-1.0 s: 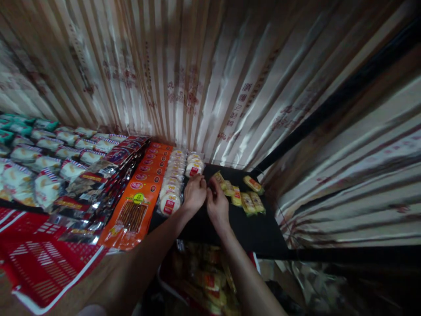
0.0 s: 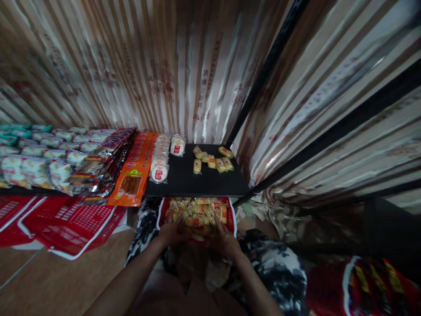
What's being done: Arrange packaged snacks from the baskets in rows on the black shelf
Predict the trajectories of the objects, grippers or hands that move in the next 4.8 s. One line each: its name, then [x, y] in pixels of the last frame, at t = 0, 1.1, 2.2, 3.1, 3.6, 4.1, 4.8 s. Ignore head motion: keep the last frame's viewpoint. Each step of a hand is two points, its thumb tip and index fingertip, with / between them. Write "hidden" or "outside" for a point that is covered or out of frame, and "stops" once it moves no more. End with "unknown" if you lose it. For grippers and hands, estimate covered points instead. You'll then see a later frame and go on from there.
round white rice cracker pack: hidden hidden [191, 224] [186, 186] [181, 192] [183, 174] [180, 151]
left hand: [186, 237]/[182, 216] [200, 207]/[197, 208] [182, 223]/[186, 220] [177, 195]/[176, 192] [173, 196]/[177, 194] [173, 172]/[173, 164] unknown
right hand: [210, 243]/[215, 217] [214, 212]/[218, 202] [196, 216]/[194, 222] [187, 193]/[192, 193] [188, 193]/[192, 185] [188, 175]/[189, 175] [185, 154]/[184, 155]

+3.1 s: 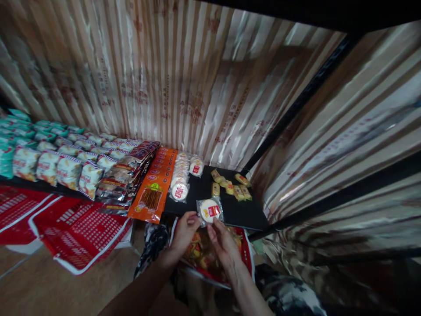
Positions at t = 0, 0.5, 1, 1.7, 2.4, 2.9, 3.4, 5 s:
round white rice cracker pack: [210, 211] [204, 216] [206, 197] [199, 173] stops
left hand: [200, 219]/[198, 215] [195, 219]/[199, 218] [197, 194]/[196, 185] unknown
right hand: [212, 218]/[217, 220] [213, 219]/[215, 210] [212, 199]/[211, 200] [204, 176]/[203, 177] [228, 206]/[226, 203] [231, 240]/[229, 234] [223, 244]/[220, 237] [217, 244]/[216, 238]

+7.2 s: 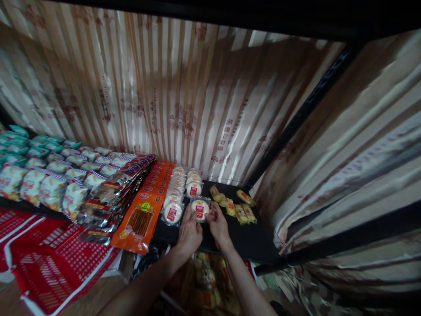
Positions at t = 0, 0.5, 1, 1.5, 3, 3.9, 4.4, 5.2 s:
round white rice cracker pack: [200, 210] [195, 194] stops
round white rice cracker pack: hidden hidden hidden hidden hidden [192, 258] [209, 288] [214, 279]
left hand: [196, 226]/[197, 210] [197, 215]/[197, 201] [198, 213]/[197, 201] [198, 273]/[204, 267] [195, 242]/[191, 235] [185, 268]/[182, 257] [194, 294]/[203, 283] [199, 288]/[204, 276]
right hand: [206, 213]/[210, 203] [203, 199]/[205, 187] [202, 198]/[202, 189] [202, 263]/[195, 257] [202, 278]/[203, 259] [202, 293]/[208, 272] [214, 298]/[215, 267] unknown

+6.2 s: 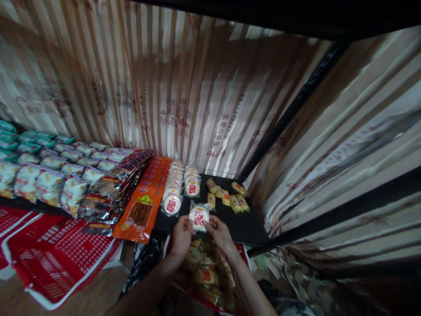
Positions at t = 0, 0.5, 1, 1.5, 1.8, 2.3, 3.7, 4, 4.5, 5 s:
round white rice cracker pack: [199, 217] [195, 196] [194, 192] stops
round white rice cracker pack: hidden hidden hidden hidden hidden [190, 256] [195, 207] [194, 202] stops
left hand: [191, 220]/[192, 218] [195, 222]/[195, 205] [195, 215]/[196, 200] [192, 229]/[200, 228] [193, 242]/[198, 237] [186, 268]/[189, 251] [193, 224]/[195, 211] [193, 218]/[194, 206] [193, 220]/[194, 204] [195, 216]/[196, 204]
right hand: [203, 220]/[202, 218] [201, 200]/[199, 197] [201, 197]/[199, 195] [202, 224]/[196, 217] [198, 235]/[193, 228] [200, 265]/[192, 251] [202, 208]/[202, 207] [202, 203]/[200, 201] [200, 206]/[200, 199] [203, 207]/[200, 199]

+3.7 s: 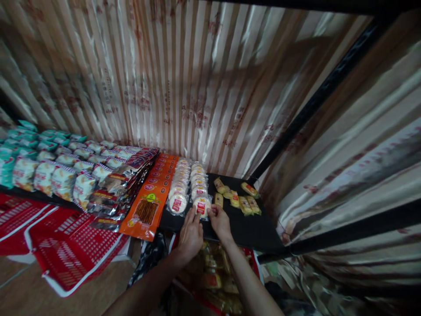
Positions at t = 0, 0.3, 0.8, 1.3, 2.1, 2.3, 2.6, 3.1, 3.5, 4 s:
round white rice cracker pack: [201, 207] [200, 201] [200, 200] [200, 199] [198, 194] stops
left hand: [198, 225]/[201, 211] [198, 219]/[200, 206] [199, 220]/[200, 205] [201, 216]/[202, 204] [201, 215]/[204, 207] [208, 248]/[212, 248] [198, 261]/[198, 257] [208, 249]/[205, 241] [191, 246]/[196, 243] [231, 271]/[234, 261]
right hand: [209, 209]/[209, 207] [208, 204]/[206, 202] [206, 206]/[206, 199] [210, 208]/[207, 199] [212, 214]/[208, 207] [220, 238]/[217, 233] [225, 261]/[221, 255] [226, 266]/[229, 256] [213, 265]/[211, 252] [238, 261]/[241, 255]

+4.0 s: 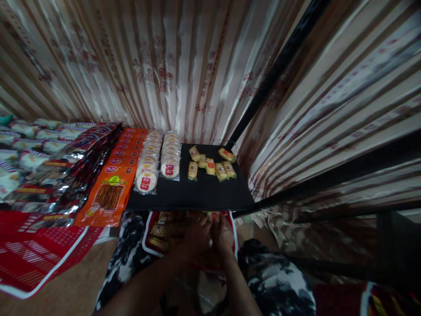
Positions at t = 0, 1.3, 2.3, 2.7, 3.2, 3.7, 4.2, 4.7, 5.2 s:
round white rice cracker pack: hidden [196, 224] [172, 198] [173, 179] [169, 174] stops
left hand: [207, 232]/[210, 222] [189, 228]/[191, 219] [171, 210]/[169, 210] [169, 207]/[175, 197] [169, 197]/[173, 184] [185, 258]/[189, 234] [176, 222]/[177, 218] [175, 219]/[178, 218] [186, 238]/[188, 228]
right hand: [216, 221]/[219, 215] [203, 227]/[201, 221] [178, 203]/[187, 193] [179, 176]/[183, 174] [177, 175]/[180, 167] [210, 230]/[215, 224] [193, 230]/[195, 213] [207, 223]/[205, 218] [196, 231]/[194, 231]

